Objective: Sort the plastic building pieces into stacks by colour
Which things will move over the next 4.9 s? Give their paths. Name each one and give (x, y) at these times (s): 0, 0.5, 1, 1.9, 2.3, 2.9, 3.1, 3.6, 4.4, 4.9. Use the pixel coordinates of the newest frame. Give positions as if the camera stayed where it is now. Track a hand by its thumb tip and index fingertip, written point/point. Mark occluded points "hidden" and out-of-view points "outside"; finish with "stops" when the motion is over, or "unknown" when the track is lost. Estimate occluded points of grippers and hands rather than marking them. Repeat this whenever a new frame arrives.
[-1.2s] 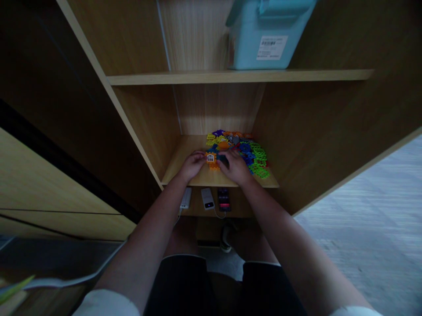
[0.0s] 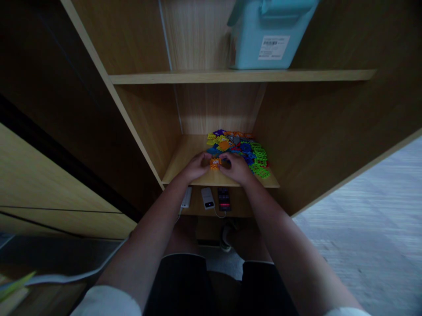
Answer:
right hand: (219, 166)/(219, 159) (219, 167)/(218, 160) (220, 168)/(219, 160) (229, 160)/(224, 155) (227, 161)/(222, 155) (226, 162)/(222, 155) (226, 162)/(222, 156) (225, 162)/(221, 156) (225, 156)/(224, 152) (221, 155)/(221, 150)

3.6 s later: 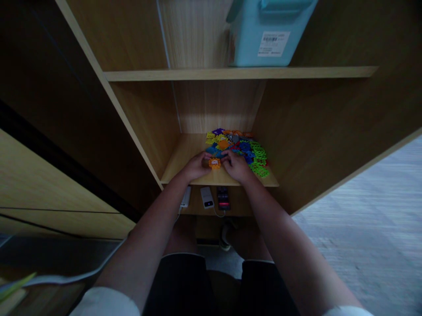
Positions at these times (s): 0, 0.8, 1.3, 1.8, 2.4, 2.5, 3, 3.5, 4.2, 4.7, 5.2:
plain orange toothed building piece: (223, 144) (223, 144) (223, 144) (222, 145) (206, 151) (207, 151) (211, 154) (215, 159) stops
left hand: (210, 169)/(212, 158) (209, 166)/(211, 157) (208, 165)/(210, 156) (210, 162)/(209, 156) (206, 153)/(204, 159) (206, 153)/(204, 160) (209, 156)/(207, 163) (216, 171)/(210, 154) stops
right hand: (225, 161)/(221, 155) (225, 155)/(223, 151) (221, 154)/(220, 149) (224, 154)/(219, 146) (217, 161)/(208, 152) (218, 160)/(211, 150) (214, 162)/(212, 154) (219, 164)/(220, 155) stops

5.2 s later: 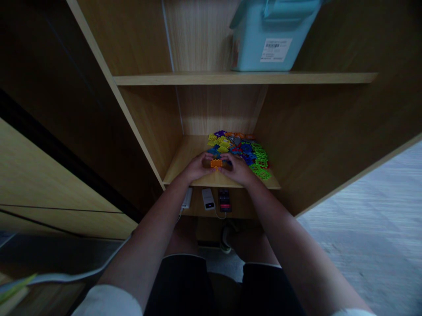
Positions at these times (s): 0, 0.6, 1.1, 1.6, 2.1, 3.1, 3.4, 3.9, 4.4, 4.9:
orange building piece with white picture label: hidden hidden hidden hidden hidden hidden (230, 148) (214, 156) (209, 155) (209, 161)
left hand: (217, 171)/(213, 158) (216, 171)/(213, 158) (215, 170)/(213, 158) (216, 170)/(213, 158) (216, 170)/(213, 157) (216, 165)/(212, 156) (212, 159)/(210, 156) (215, 162)/(213, 163) (207, 156)/(205, 156) (208, 157)/(208, 153)
right hand: (219, 168)/(219, 157) (227, 155)/(228, 152) (226, 152)/(228, 149) (224, 153)/(227, 150) (231, 152)/(230, 143) (232, 152)/(229, 145) (231, 151)/(229, 146) (220, 163)/(214, 161) (219, 162)/(214, 157) (214, 168)/(212, 160)

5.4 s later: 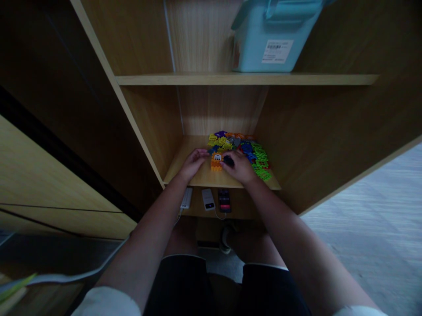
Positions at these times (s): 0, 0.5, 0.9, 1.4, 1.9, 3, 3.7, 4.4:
left hand: (208, 156)/(206, 153) (216, 171)/(213, 156) (216, 171)/(213, 157) (216, 171)/(213, 157) (216, 171)/(213, 157) (212, 172)/(212, 157) stops

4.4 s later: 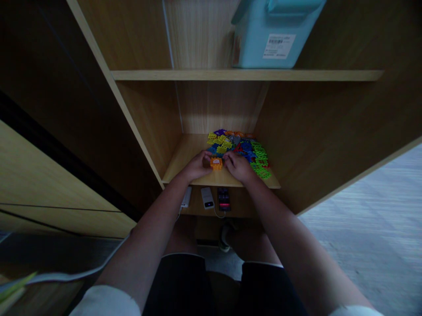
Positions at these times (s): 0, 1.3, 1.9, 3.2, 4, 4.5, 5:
left hand: (211, 170)/(212, 156) (211, 170)/(213, 156) (211, 171)/(213, 157) (207, 163)/(209, 154) stops
right hand: (225, 158)/(223, 160) (225, 158)/(223, 160) (225, 158)/(223, 161) (225, 158)/(224, 161) (227, 153)/(227, 155) (231, 136)/(234, 135) (228, 131)/(231, 135)

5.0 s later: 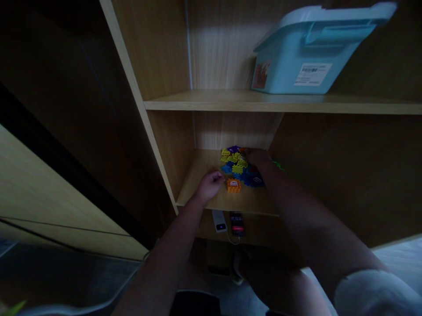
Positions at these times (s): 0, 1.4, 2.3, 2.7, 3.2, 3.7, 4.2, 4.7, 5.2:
left hand: (222, 180)/(223, 182) (232, 179)/(228, 185) (231, 179)/(227, 182) (231, 179)/(227, 182) (232, 181)/(224, 171) (235, 192)/(229, 174) (235, 192)/(229, 176) (235, 191)/(229, 176) (230, 180)/(227, 174)
right hand: (243, 148)/(246, 151) (235, 186)/(228, 183) (233, 187)/(236, 180) (234, 187)/(238, 179) (237, 185)/(241, 178) (238, 186)/(242, 179) (238, 187)/(240, 180) (237, 187)/(240, 180) (242, 180)/(242, 177)

